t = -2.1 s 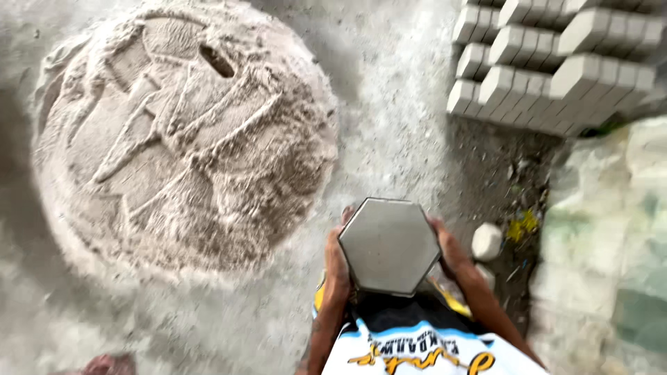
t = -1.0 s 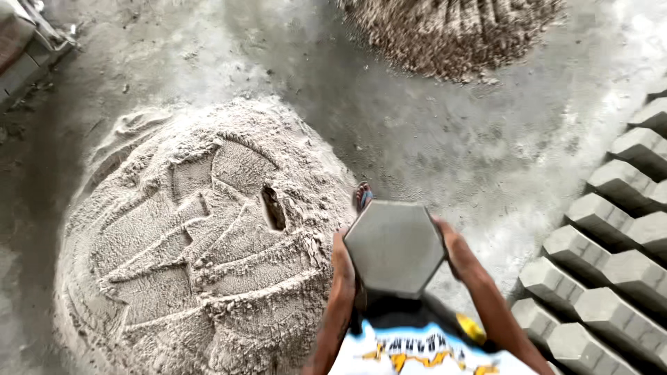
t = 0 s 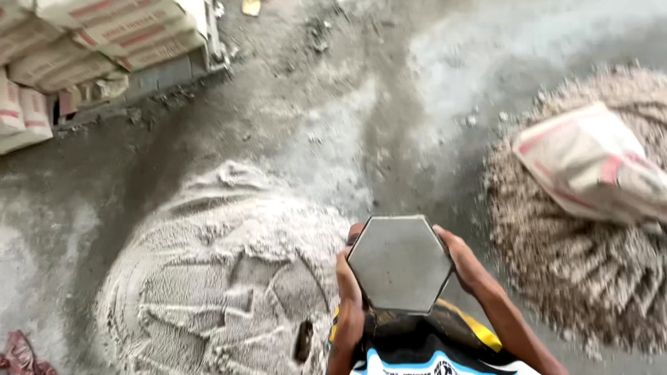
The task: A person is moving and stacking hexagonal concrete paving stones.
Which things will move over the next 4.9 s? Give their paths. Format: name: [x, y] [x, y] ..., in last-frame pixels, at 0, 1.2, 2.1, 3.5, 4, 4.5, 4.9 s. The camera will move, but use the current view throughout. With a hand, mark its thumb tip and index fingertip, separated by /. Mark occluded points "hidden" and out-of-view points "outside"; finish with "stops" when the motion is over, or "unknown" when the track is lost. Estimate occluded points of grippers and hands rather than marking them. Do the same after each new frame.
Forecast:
light gray hexagonal paver stack: [399, 264] outside outside outside outside outside outside
left hand: [343, 242]/[366, 232] outside outside outside outside outside outside
right hand: [435, 222]/[416, 234] outside outside outside outside outside outside

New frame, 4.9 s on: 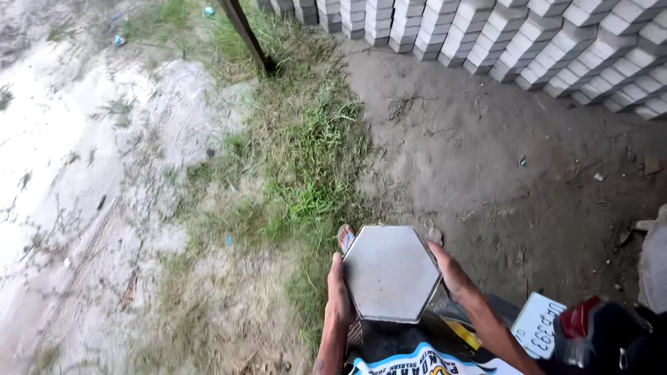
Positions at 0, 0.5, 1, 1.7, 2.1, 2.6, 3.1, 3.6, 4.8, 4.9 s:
light gray hexagonal paver stack: [391, 273] [362, 112] outside outside outside outside outside outside hidden hidden
left hand: [337, 256]/[357, 248] [328, 91]/[332, 102] outside outside outside outside outside outside outside outside
right hand: [427, 241]/[412, 257] [398, 95]/[379, 108] outside outside outside outside outside outside outside outside

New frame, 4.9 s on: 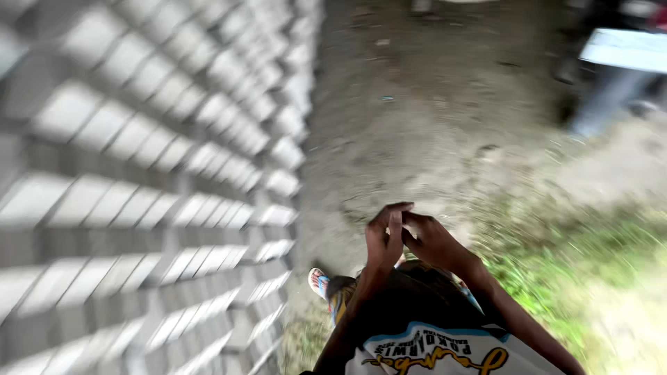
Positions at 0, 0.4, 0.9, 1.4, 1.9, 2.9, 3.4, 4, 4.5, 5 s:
left hand: [391, 212]/[411, 203] [550, 177]/[554, 183] outside outside outside outside outside outside outside outside
right hand: [399, 233]/[390, 227] [577, 188]/[565, 176] outside outside outside outside outside outside outside outside

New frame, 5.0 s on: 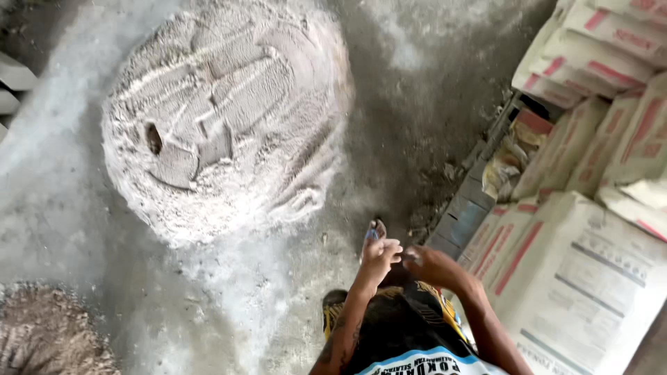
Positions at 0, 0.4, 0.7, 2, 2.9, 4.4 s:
left hand: [391, 235]/[399, 236] [356, 68]/[358, 74] outside outside outside outside
right hand: [403, 261]/[406, 247] [391, 66]/[389, 65] outside outside outside outside

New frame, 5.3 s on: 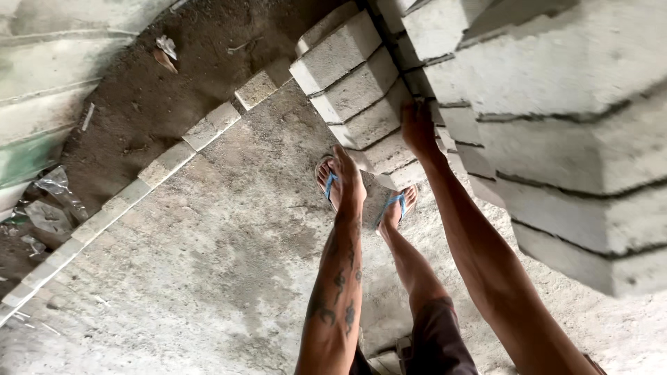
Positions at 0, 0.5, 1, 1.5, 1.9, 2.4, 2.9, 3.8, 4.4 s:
brownish gray hexagonal paver stack: [346, 75] [347, 76] outside outside outside outside outside outside outside
left hand: [341, 158]/[338, 156] [346, 154]/[353, 156] outside outside outside outside outside outside outside
right hand: [405, 103]/[409, 105] [407, 118]/[410, 118] outside outside outside outside outside outside outside

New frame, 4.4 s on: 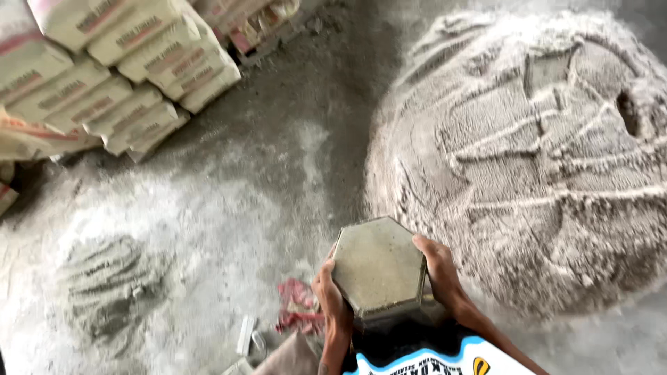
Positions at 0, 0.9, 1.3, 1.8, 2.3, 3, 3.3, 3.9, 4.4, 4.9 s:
brownish gray hexagonal paver stack: [378, 268] outside outside outside outside outside outside outside outside outside
left hand: [331, 261]/[344, 244] outside outside outside outside outside outside outside outside outside
right hand: [416, 237]/[402, 238] outside outside outside outside outside outside outside outside outside

